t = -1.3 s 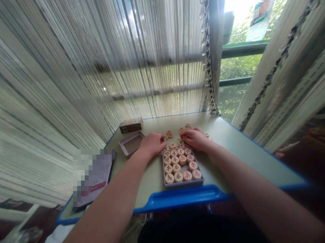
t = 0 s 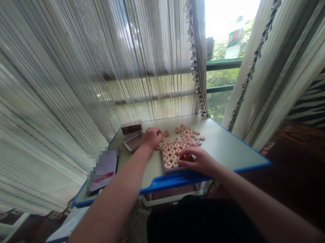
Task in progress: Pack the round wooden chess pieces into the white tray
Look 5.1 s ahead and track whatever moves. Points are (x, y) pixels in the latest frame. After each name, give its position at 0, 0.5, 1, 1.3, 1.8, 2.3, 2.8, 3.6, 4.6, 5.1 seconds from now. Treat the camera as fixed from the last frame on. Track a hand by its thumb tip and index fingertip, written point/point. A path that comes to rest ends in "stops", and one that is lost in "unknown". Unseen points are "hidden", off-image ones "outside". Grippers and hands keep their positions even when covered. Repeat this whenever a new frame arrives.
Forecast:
round wooden chess piece: (180, 158) (180, 158) (181, 156) (180, 156) (180, 156) (181, 157) (181, 156) (185, 154) stops
right hand: (181, 162)/(181, 160) (181, 162)/(179, 161) (182, 158)/(180, 157) (182, 157)/(180, 157) (183, 159)/(179, 159) (181, 160)/(180, 159) (184, 159)/(180, 157) (188, 150)/(183, 151) (184, 138)/(182, 138) (183, 143)/(182, 143)

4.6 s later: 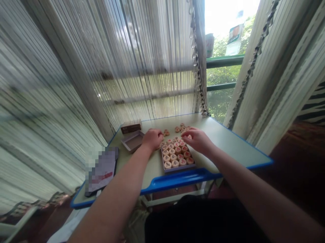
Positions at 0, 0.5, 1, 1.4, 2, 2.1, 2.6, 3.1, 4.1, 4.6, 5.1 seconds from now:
round wooden chess piece: hidden (183, 143) (184, 143) (183, 145) (180, 156) (180, 157) (180, 157) (180, 156) hidden hidden hidden
round wooden chess piece: hidden hidden hidden hidden hidden hidden (163, 135) (163, 135) (182, 139) (179, 151) (181, 153)
left hand: (161, 135)/(162, 137) (161, 136)/(162, 137) (161, 135)/(163, 137) (161, 135)/(163, 136) (161, 135)/(162, 136) (161, 135)/(163, 136) (160, 139)/(163, 139) (162, 138)/(162, 136) (181, 141)/(181, 137) (170, 138)/(176, 136) (167, 136)/(173, 134)
right hand: (184, 137)/(182, 137) (183, 143)/(182, 143) (184, 142)/(184, 142) (184, 143)/(183, 143) (183, 159)/(179, 159) (182, 159)/(178, 159) (185, 154)/(181, 156) (183, 152)/(179, 153) (183, 143)/(181, 138) (181, 155)/(180, 150) (183, 154)/(180, 153)

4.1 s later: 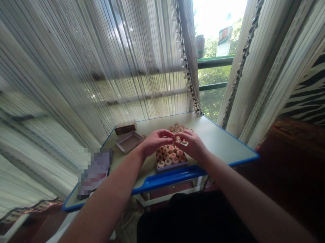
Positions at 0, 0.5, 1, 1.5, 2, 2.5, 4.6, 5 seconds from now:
printed chess box lid: (125, 126) (125, 126) (125, 126) (125, 126) (125, 126) (125, 126) (125, 121) (148, 127)
round wooden chess piece: (174, 138) (172, 151) (174, 152) hidden hidden hidden hidden hidden
left hand: (173, 141)/(173, 137) (163, 138)/(169, 136) (160, 137)/(166, 135) (160, 141)/(163, 139) (155, 144)/(157, 139) (154, 145)/(156, 143) (112, 124)/(116, 126) (135, 137)/(134, 135)
right hand: (175, 143)/(173, 138) (173, 155)/(173, 150) (176, 153)/(173, 153) (179, 151)/(175, 149) (179, 154)/(175, 155) (182, 149)/(176, 144) (130, 120)/(130, 120) (157, 129)/(159, 132)

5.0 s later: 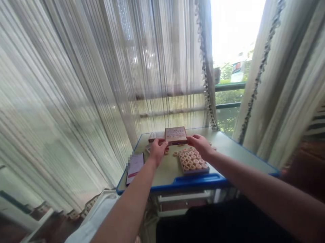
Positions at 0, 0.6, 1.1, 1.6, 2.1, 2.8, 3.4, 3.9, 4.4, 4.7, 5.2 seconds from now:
printed chess box lid: (176, 135) (196, 150) (178, 145) (180, 148) (180, 149) (181, 149) (181, 149) (180, 148) (182, 149) (182, 149) (192, 147)
left hand: (167, 142)/(166, 140) (190, 165)/(188, 154) (177, 156)/(172, 151) (178, 158)/(175, 152) (178, 159)/(175, 152) (179, 159)/(176, 152) (178, 159)/(175, 152) (178, 159)/(175, 152) (179, 159)/(176, 152) (180, 159)/(177, 151) (189, 162)/(185, 154)
right hand: (186, 137)/(186, 139) (208, 164)/(209, 157) (202, 148)/(199, 147) (199, 149)/(195, 148) (197, 150)/(196, 149) (198, 146)/(197, 148) (199, 150)/(196, 151) (201, 150)/(197, 149) (200, 153)/(198, 154) (199, 154)/(198, 153) (209, 144)/(201, 143)

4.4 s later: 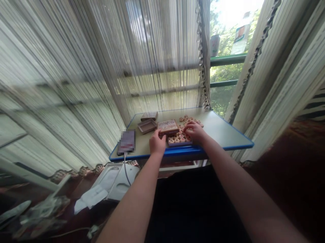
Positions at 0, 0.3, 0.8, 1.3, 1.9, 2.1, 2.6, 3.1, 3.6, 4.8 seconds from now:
white tray of chess pieces: (179, 138) (179, 138) (179, 138) (179, 138) (179, 138) (179, 138) (179, 138) (179, 138) (179, 138) (213, 136)
printed chess box lid: (168, 127) (169, 127) (177, 124) (179, 131) (179, 132) (179, 132) (178, 132) (178, 134) (179, 135) (212, 133)
left hand: (165, 135)/(162, 129) (165, 135)/(162, 129) (172, 137)/(169, 131) (175, 140)/(171, 132) (175, 141)/(172, 133) (175, 140)/(172, 133) (172, 138)/(170, 137) (172, 137)/(172, 132) (173, 137)/(172, 136) (209, 134)/(202, 127)
right hand: (185, 130)/(183, 131) (185, 131)/(184, 131) (192, 121)/(186, 121) (191, 128)/(186, 131) (189, 131)/(186, 132) (188, 131)/(186, 133) (187, 132)/(186, 132) (185, 134)/(188, 133) (186, 136)/(185, 131) (222, 132)/(217, 128)

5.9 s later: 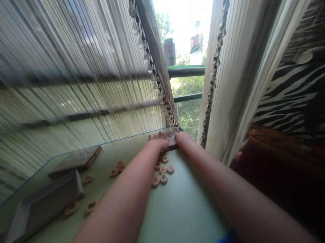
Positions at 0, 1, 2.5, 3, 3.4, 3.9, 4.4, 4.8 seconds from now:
white tray of chess pieces: (170, 142) (165, 134) (169, 133) (165, 135) (165, 136) (164, 140) stops
printed chess box lid: (170, 138) (165, 131) (168, 130) (165, 132) (164, 133) (163, 137) stops
left hand: (169, 138)/(165, 134) (161, 133)/(157, 128) unknown
right hand: (177, 139)/(174, 138) (172, 137)/(169, 134) (177, 135)/(174, 132) (175, 136)/(170, 134) (174, 138)/(169, 135) (175, 139)/(174, 137) (141, 189)/(156, 164) (138, 193)/(156, 172)

